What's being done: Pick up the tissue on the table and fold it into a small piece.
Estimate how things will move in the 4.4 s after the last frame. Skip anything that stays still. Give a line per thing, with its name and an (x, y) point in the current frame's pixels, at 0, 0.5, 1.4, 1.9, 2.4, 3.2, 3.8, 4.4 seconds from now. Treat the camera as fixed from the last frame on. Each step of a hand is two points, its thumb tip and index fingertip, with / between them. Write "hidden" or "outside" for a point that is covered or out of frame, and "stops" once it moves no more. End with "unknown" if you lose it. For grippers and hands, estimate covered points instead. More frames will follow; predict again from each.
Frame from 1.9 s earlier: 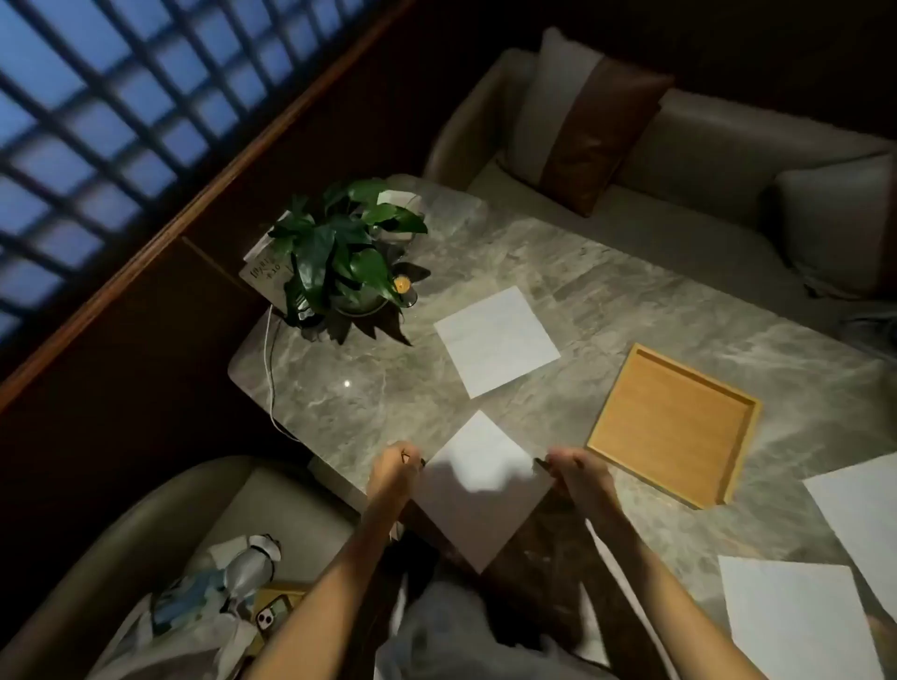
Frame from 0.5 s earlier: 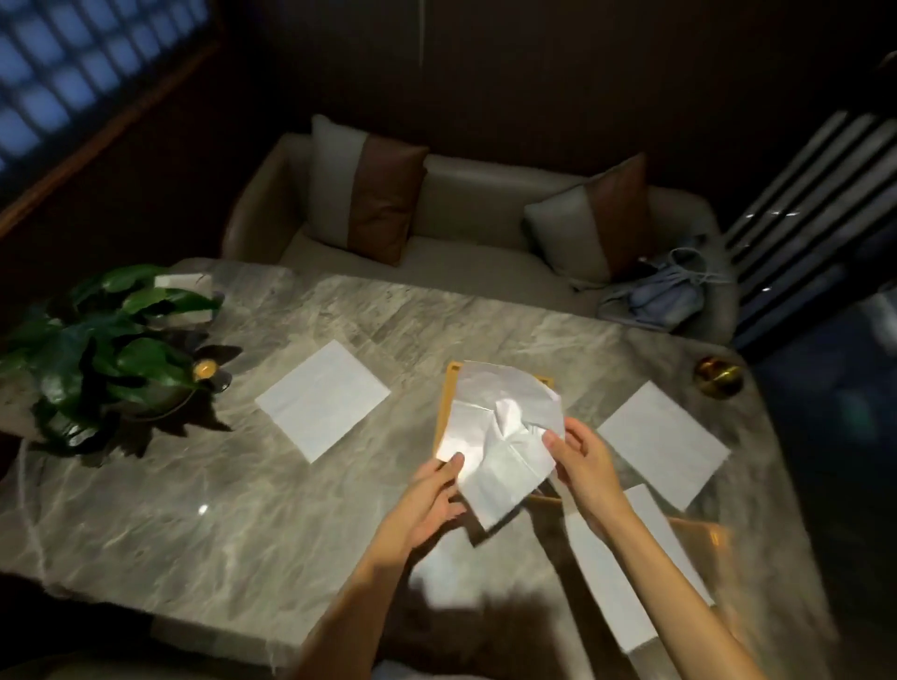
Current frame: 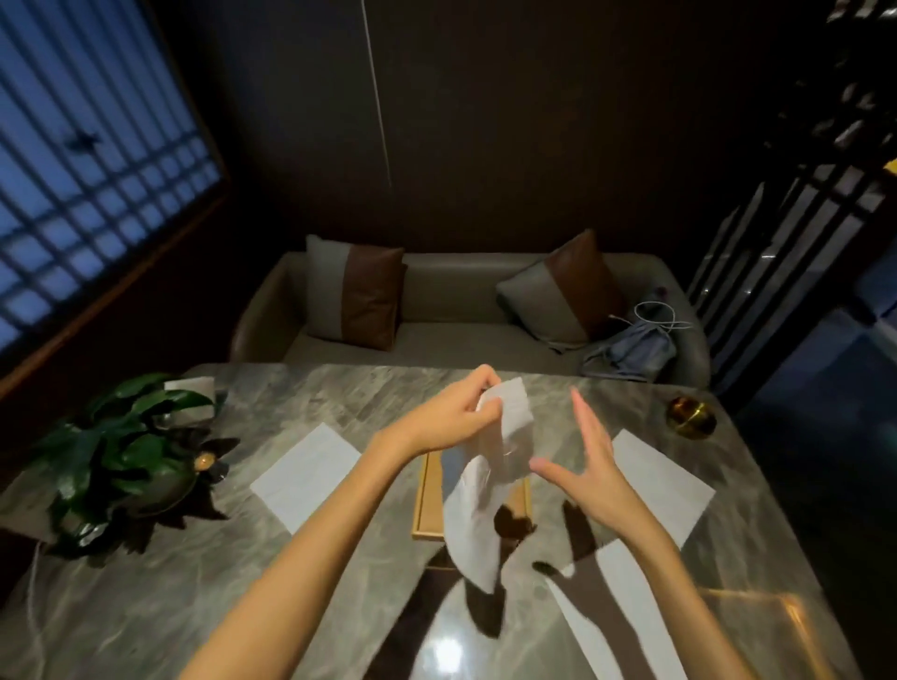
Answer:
white paper tissue: (485, 477) (538, 436) (524, 440) (519, 436) (532, 458) (511, 446) (516, 428) (523, 421)
left hand: (501, 397)/(496, 401) (461, 417)/(495, 440) (446, 419)/(469, 418) (442, 395)/(450, 390) (510, 451)/(518, 446) (484, 421)/(467, 383) (483, 406)/(491, 402) (504, 429)/(502, 398)
right hand: (525, 458)/(563, 387) (576, 393)/(573, 394) (600, 430)/(579, 431) (593, 415)/(575, 412) (523, 427)/(497, 387) (548, 424)/(545, 406) (556, 410)/(555, 393) (555, 406)/(566, 385)

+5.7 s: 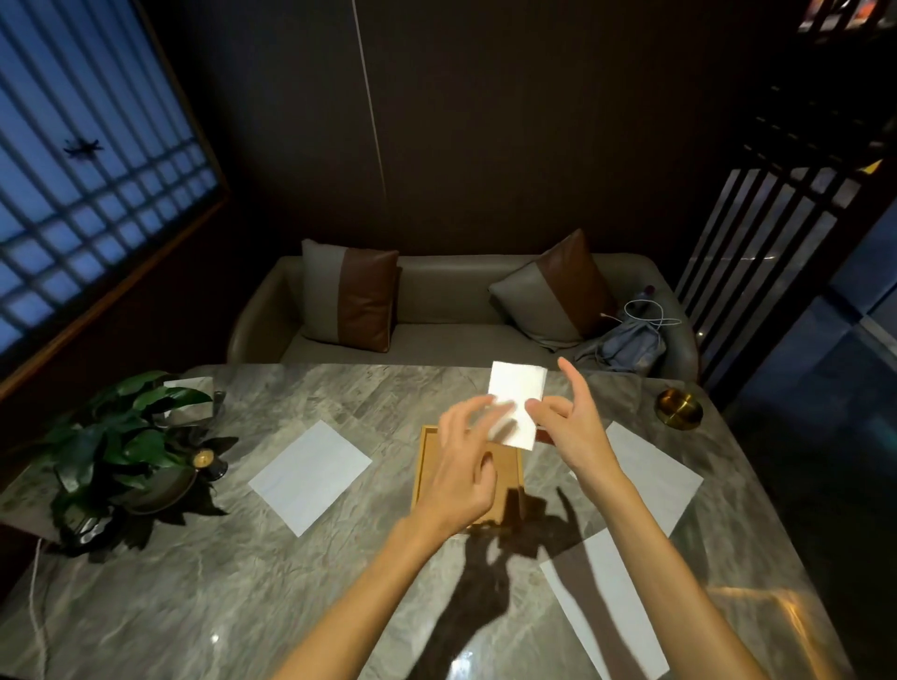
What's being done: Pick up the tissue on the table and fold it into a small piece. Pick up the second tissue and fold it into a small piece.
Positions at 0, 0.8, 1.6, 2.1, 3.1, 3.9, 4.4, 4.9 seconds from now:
white paper tissue: (516, 404) (498, 429) (463, 580) (461, 578) hidden (463, 555) stops
white paper tissue: (310, 475) (310, 475) (310, 475) (310, 475) (300, 470) (374, 353) (490, 342) (543, 308)
left hand: (500, 450)/(515, 408) (477, 438)/(480, 413) (446, 588)/(444, 582) (437, 582)/(436, 568) (277, 492)/(272, 496) (357, 358)/(366, 355) (441, 318)/(436, 301) (464, 280)/(482, 282)
right hand: (526, 400)/(562, 358) (519, 427)/(510, 406) (482, 593)/(486, 589) (480, 585)/(472, 581) (343, 463)/(355, 459) (407, 312)/(440, 278) (545, 308)/(552, 277) (605, 279)/(616, 251)

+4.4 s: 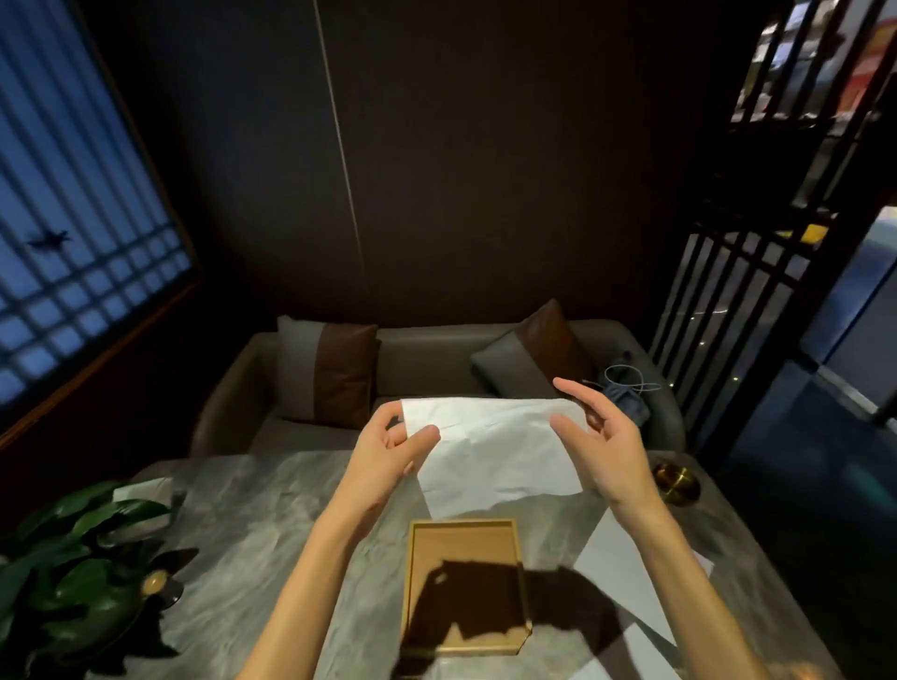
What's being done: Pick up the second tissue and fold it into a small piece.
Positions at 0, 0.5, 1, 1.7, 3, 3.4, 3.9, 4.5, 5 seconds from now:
white paper tissue: (493, 451) (549, 417) (536, 421) (494, 432) (521, 426) (531, 425) (531, 417) (521, 419) (535, 413)
left hand: (439, 426)/(431, 404) (464, 389)/(486, 395) (446, 388)/(461, 373) (396, 408)/(411, 399) (495, 381)/(513, 382) (491, 380)/(516, 382) (485, 377)/(488, 357) (485, 385)/(495, 372) (481, 381)/(494, 365)
right hand: (549, 411)/(554, 379) (610, 382)/(621, 355) (613, 363)/(608, 352) (577, 353)/(553, 362) (551, 382)/(527, 361) (555, 383)/(542, 386) (558, 371)/(577, 321) (560, 380)/(554, 354) (567, 372)/(573, 336)

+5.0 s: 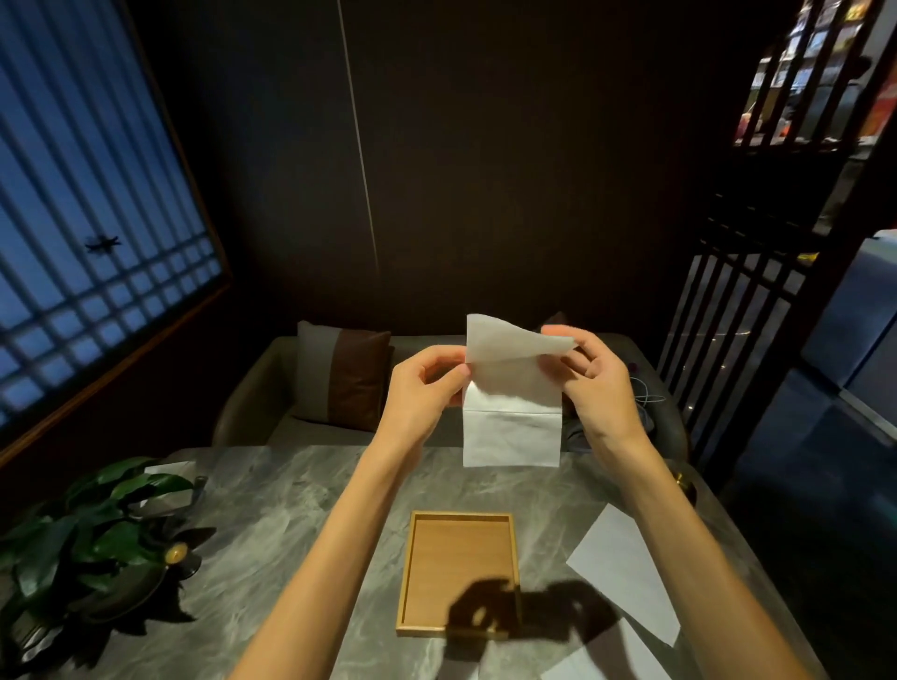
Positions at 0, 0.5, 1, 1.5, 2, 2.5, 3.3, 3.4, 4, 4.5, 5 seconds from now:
white paper tissue: (513, 393) (505, 400) (496, 409) (489, 403) (499, 401) (503, 407) (514, 398) (522, 390) (515, 379) stops
left hand: (465, 362)/(476, 347) (464, 353)/(473, 348) (450, 339)/(470, 357) (446, 349)/(458, 356) (464, 354)/(470, 354) (487, 365)/(494, 368) (491, 362)/(497, 359) (492, 372)/(503, 375) (483, 366)/(497, 387) (479, 365)/(484, 374) (466, 364)/(471, 347)
right hand: (540, 356)/(546, 325) (535, 358)/(532, 355) (541, 359)/(521, 356) (509, 380)/(513, 350) (522, 366)/(525, 343) (504, 370)/(501, 369) (535, 354)/(529, 358) (544, 343)/(536, 342) (540, 366)/(541, 348) (542, 356)/(540, 347) (536, 367)/(533, 347)

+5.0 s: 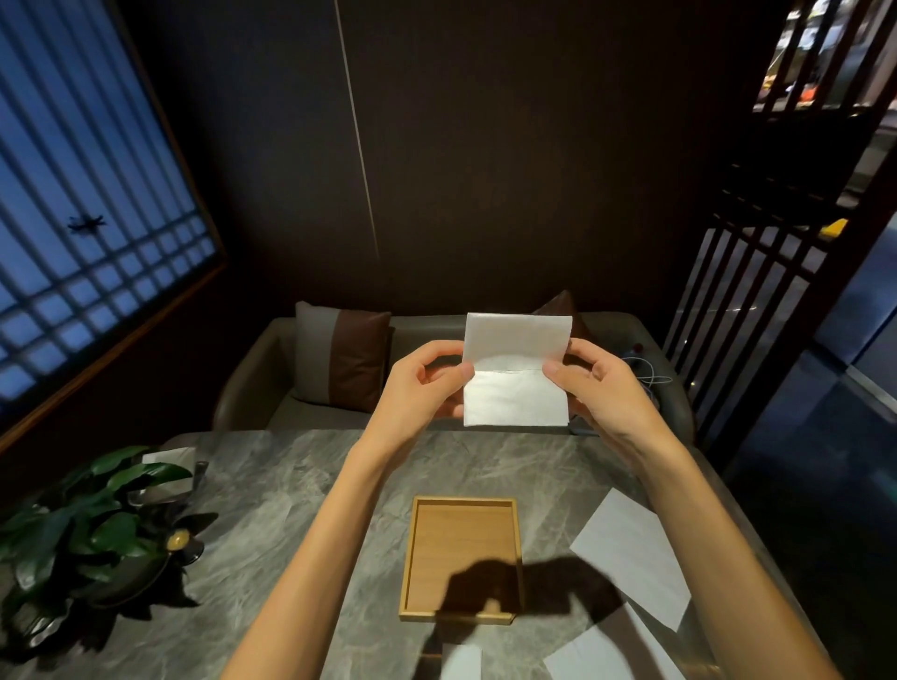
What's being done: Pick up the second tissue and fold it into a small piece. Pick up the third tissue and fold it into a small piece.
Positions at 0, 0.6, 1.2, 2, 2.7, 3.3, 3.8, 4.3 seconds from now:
white paper tissue: (516, 370) (505, 394) (492, 425) (468, 418) (431, 601) (434, 629) (494, 633) (565, 637)
white paper tissue: (615, 648) (615, 648) (615, 648) (615, 648) (615, 648) (615, 648) (615, 648) outside
left hand: (469, 357)/(474, 340) (463, 363)/(467, 356) (487, 399)/(490, 404) (466, 416)/(465, 415) (437, 676)/(429, 675) outside (485, 660)/(495, 660) (583, 667)/(574, 649)
right hand: (544, 360)/(541, 338) (548, 372)/(524, 373) (501, 372)/(500, 329) (494, 399)/(491, 379) (474, 661)/(473, 658) outside/(483, 679) outside outside

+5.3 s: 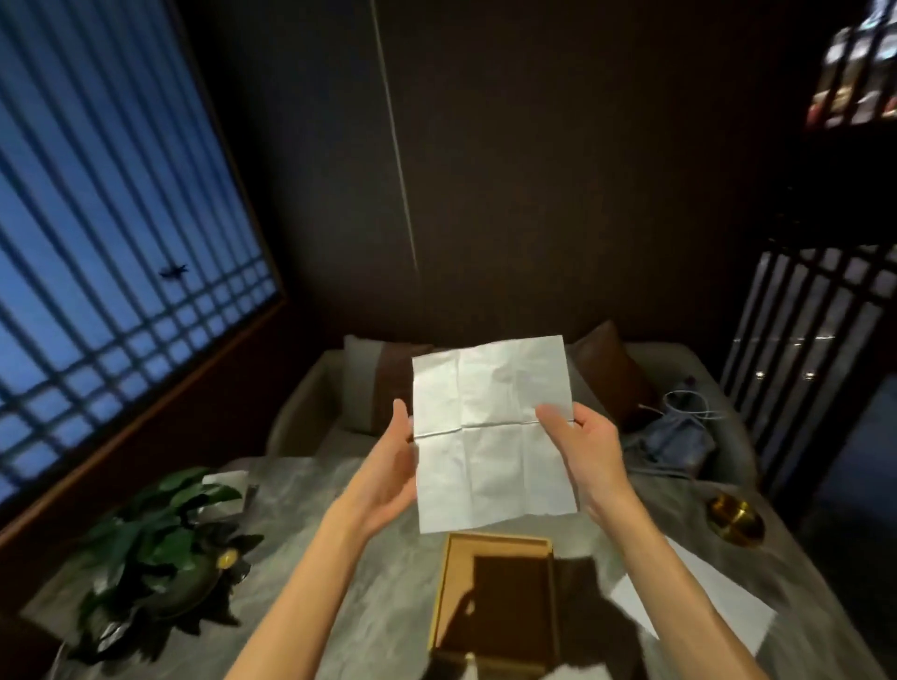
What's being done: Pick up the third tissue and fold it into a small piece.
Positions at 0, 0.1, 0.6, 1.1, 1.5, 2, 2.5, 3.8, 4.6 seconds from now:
white paper tissue: (493, 433) (513, 429) (559, 399) (553, 393) (542, 395) (552, 436) (541, 405) (556, 407) (558, 407)
left hand: (413, 399)/(454, 411) (454, 413)/(456, 405) (486, 375)/(490, 356) (460, 366)/(473, 363) (459, 359)/(464, 357) (491, 385)/(493, 358) (515, 376)/(531, 373) (528, 403)/(515, 352) (525, 402)/(524, 401)
right hand: (538, 406)/(535, 407) (558, 399)/(555, 399) (620, 379)/(619, 350) (623, 355)/(612, 359) (623, 354)/(615, 356) (563, 362)/(540, 333) (574, 364)/(600, 312) (591, 374)/(591, 348) (590, 376)/(578, 387)

